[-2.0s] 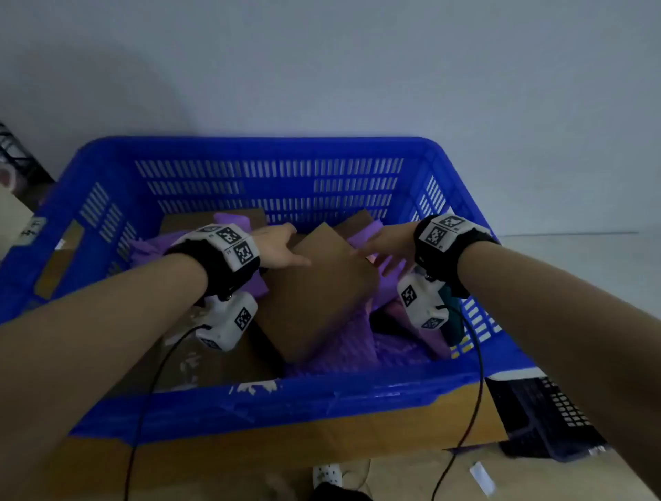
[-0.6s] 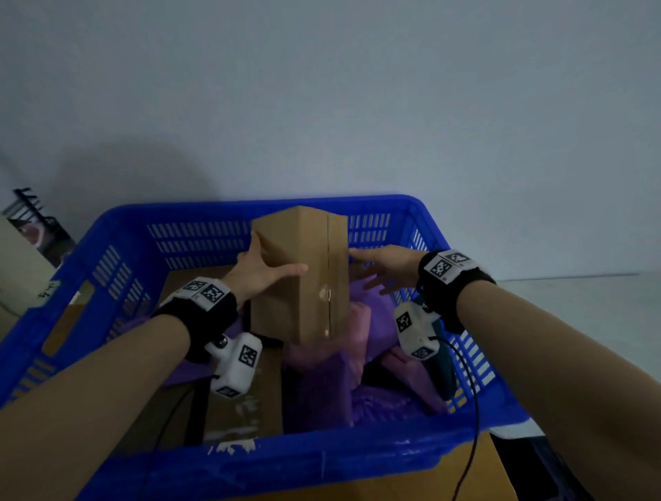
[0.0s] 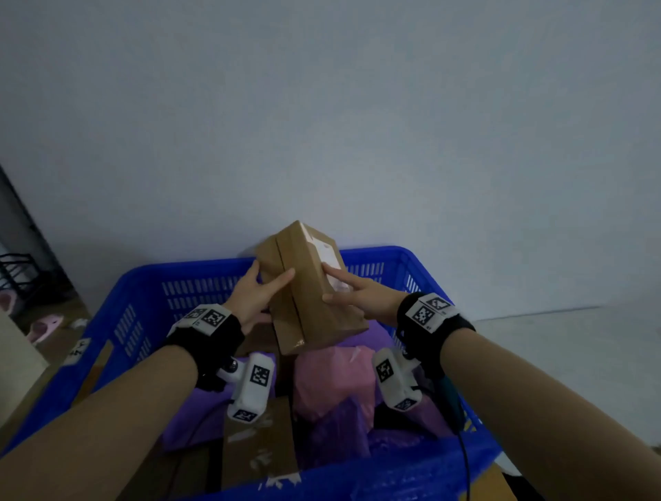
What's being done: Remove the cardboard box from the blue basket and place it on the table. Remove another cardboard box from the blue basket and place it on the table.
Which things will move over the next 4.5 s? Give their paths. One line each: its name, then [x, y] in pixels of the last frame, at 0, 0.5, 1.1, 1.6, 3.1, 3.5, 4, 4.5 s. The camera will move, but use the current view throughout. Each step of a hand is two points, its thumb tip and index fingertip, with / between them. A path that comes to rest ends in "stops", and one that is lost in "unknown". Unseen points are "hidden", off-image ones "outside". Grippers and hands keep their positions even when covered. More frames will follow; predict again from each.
cardboard box with white label and torn corner: [308, 286] [298, 296] [398, 229] [575, 266] [557, 376] [550, 372] stops
left hand: [296, 272]/[280, 257] [307, 290]/[263, 267] [371, 224]/[369, 214] [543, 253]/[537, 248] [536, 373]/[519, 354] [562, 317]/[555, 311] [513, 236]/[504, 232] [328, 273]/[327, 265]
right hand: [319, 295]/[322, 263] [316, 310]/[325, 279] [431, 262]/[440, 233] [619, 287]/[616, 256] [588, 398]/[584, 384] [612, 341]/[602, 334] [535, 251]/[526, 244] [382, 281]/[379, 273]

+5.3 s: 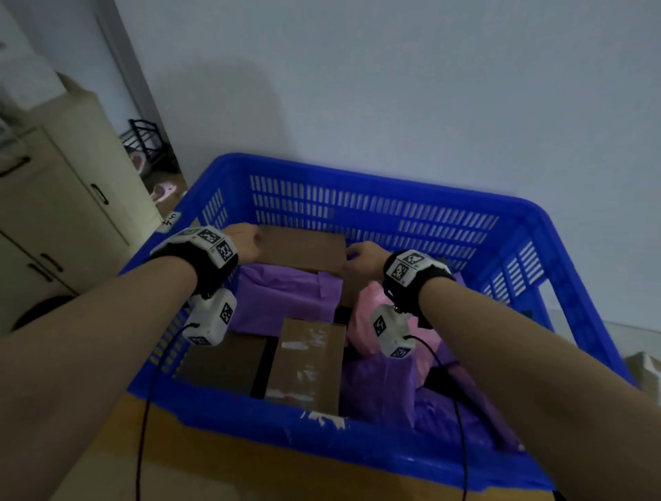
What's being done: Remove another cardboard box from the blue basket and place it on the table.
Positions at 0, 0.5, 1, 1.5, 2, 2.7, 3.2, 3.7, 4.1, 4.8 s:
cardboard box with white label and torn sticker on its side: [299, 251] [298, 250] [300, 224] [324, 198] [336, 215] [399, 197] [610, 175] outside outside outside
left hand: [264, 250]/[258, 243] [268, 250]/[245, 255] [265, 198]/[251, 209] [265, 149]/[267, 175] [292, 166]/[289, 160] [375, 211]/[354, 174] [589, 206]/[538, 165] outside outside outside
right hand: [338, 266]/[345, 261] [330, 268]/[335, 270] [345, 238]/[344, 243] [366, 226]/[394, 202] [393, 227]/[422, 203] [449, 251]/[476, 233] [633, 255]/outside outside outside outside

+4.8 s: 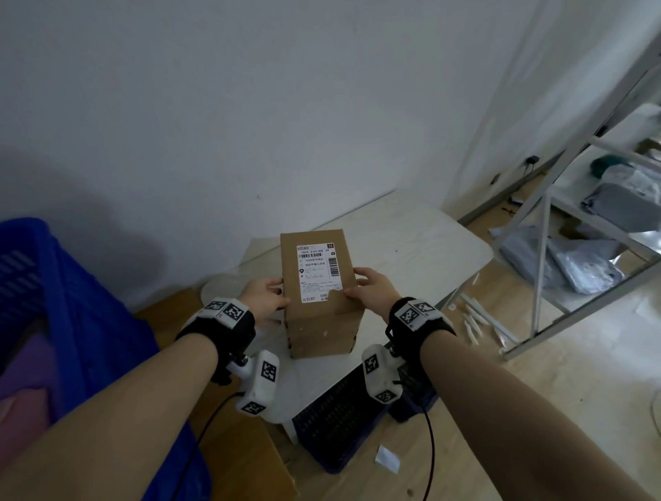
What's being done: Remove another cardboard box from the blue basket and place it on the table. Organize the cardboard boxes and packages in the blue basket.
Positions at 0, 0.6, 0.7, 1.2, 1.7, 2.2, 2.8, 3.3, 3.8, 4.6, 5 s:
left hand: [291, 301]/[285, 280] [120, 205]/[135, 196] [28, 204]/[54, 194] outside outside outside outside outside outside outside outside
right hand: [344, 292]/[351, 270] [210, 202]/[224, 189] [138, 202]/[160, 186] outside outside outside outside outside outside outside outside

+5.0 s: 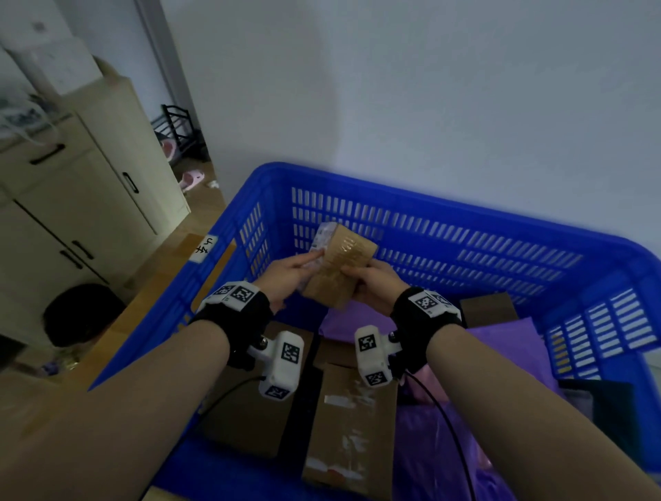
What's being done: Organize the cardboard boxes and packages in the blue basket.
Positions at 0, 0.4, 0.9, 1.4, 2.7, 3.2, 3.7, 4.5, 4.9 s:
small cardboard box with white label: [338, 264] [325, 269] [299, 272] [296, 275] [300, 291] stops
cardboard box with white and yellow label: [256, 398] [256, 398] [256, 398] [256, 398] [272, 380] [280, 373] [284, 352] [312, 269] [311, 275]
left hand: [321, 263]/[321, 249] [302, 287]/[296, 275] [286, 283]/[274, 270] [275, 294]/[277, 281] [257, 327]/[253, 328] [274, 322]/[261, 330] [280, 282]/[258, 290] [296, 203]/[278, 221] [294, 222]/[276, 240]
right hand: [343, 271]/[340, 262] [342, 269]/[359, 262] [311, 293]/[314, 276] [315, 300]/[306, 290] [329, 339]/[316, 331] [334, 328]/[321, 316] [344, 302]/[333, 305] [347, 284]/[351, 249] [349, 276]/[347, 253]

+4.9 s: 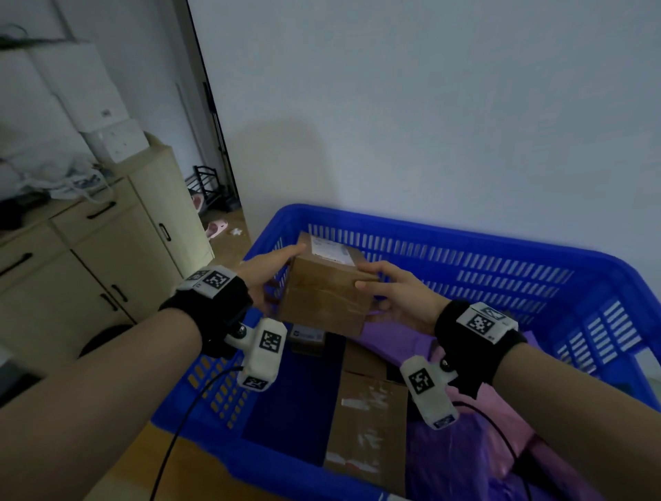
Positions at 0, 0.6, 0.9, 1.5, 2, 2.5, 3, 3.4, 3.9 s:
cardboard box with white and yellow label: [325, 286] [324, 299] [313, 322] [306, 357] [297, 392] [294, 401] [297, 396] [286, 406] [286, 406]
cardboard box with white tape residue: [368, 431] [368, 431] [368, 431] [368, 431] [368, 431] [368, 431] [368, 431] [368, 431] [362, 416]
left hand: [310, 245]/[296, 264] [293, 290]/[304, 266] [290, 296]/[291, 302] [287, 329]/[276, 308] [285, 341]/[287, 330] [289, 363]/[312, 344] [305, 371]/[319, 348] [351, 344]/[329, 360] [357, 357]/[345, 386]
right hand: [357, 288]/[355, 271] [361, 273]/[367, 254] [348, 294]/[344, 279] [344, 324]/[331, 320] [338, 354]/[322, 347] [333, 357]/[324, 358] [343, 347]/[336, 345] [375, 364]/[380, 378] [380, 374]/[385, 396]

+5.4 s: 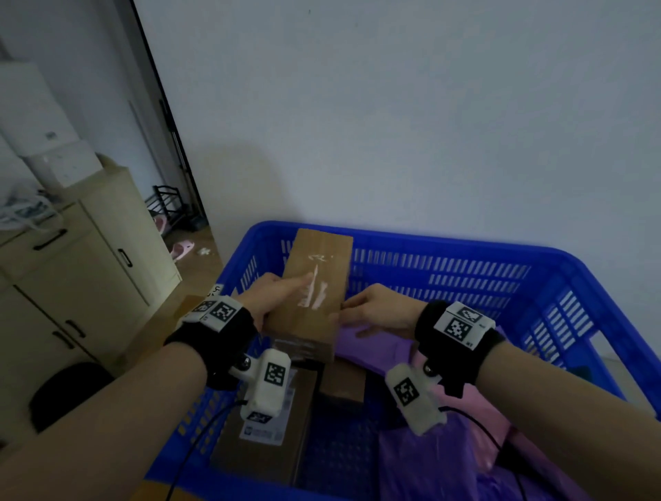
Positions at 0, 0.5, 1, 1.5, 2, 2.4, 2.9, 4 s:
light purple mailer bag: [374, 349] [374, 349] [374, 349] [374, 349] [374, 349] [375, 336] [374, 335] [394, 275]
cardboard box with white tape residue: [312, 292] [321, 311] [304, 328] [292, 314] [295, 317] [293, 306] stops
left hand: [322, 274]/[301, 289] [326, 321]/[319, 287] [280, 326]/[281, 308] [269, 321]/[271, 312] [290, 307]/[290, 280] [349, 333]/[346, 316] [340, 350]/[329, 332] [357, 296]/[346, 289]
right hand: [331, 320]/[333, 320] [338, 326]/[337, 328] [330, 334]/[322, 338] [311, 334]/[309, 326] [322, 332]/[326, 322] [401, 341]/[397, 327] [399, 351]/[400, 347] [442, 279]/[437, 260]

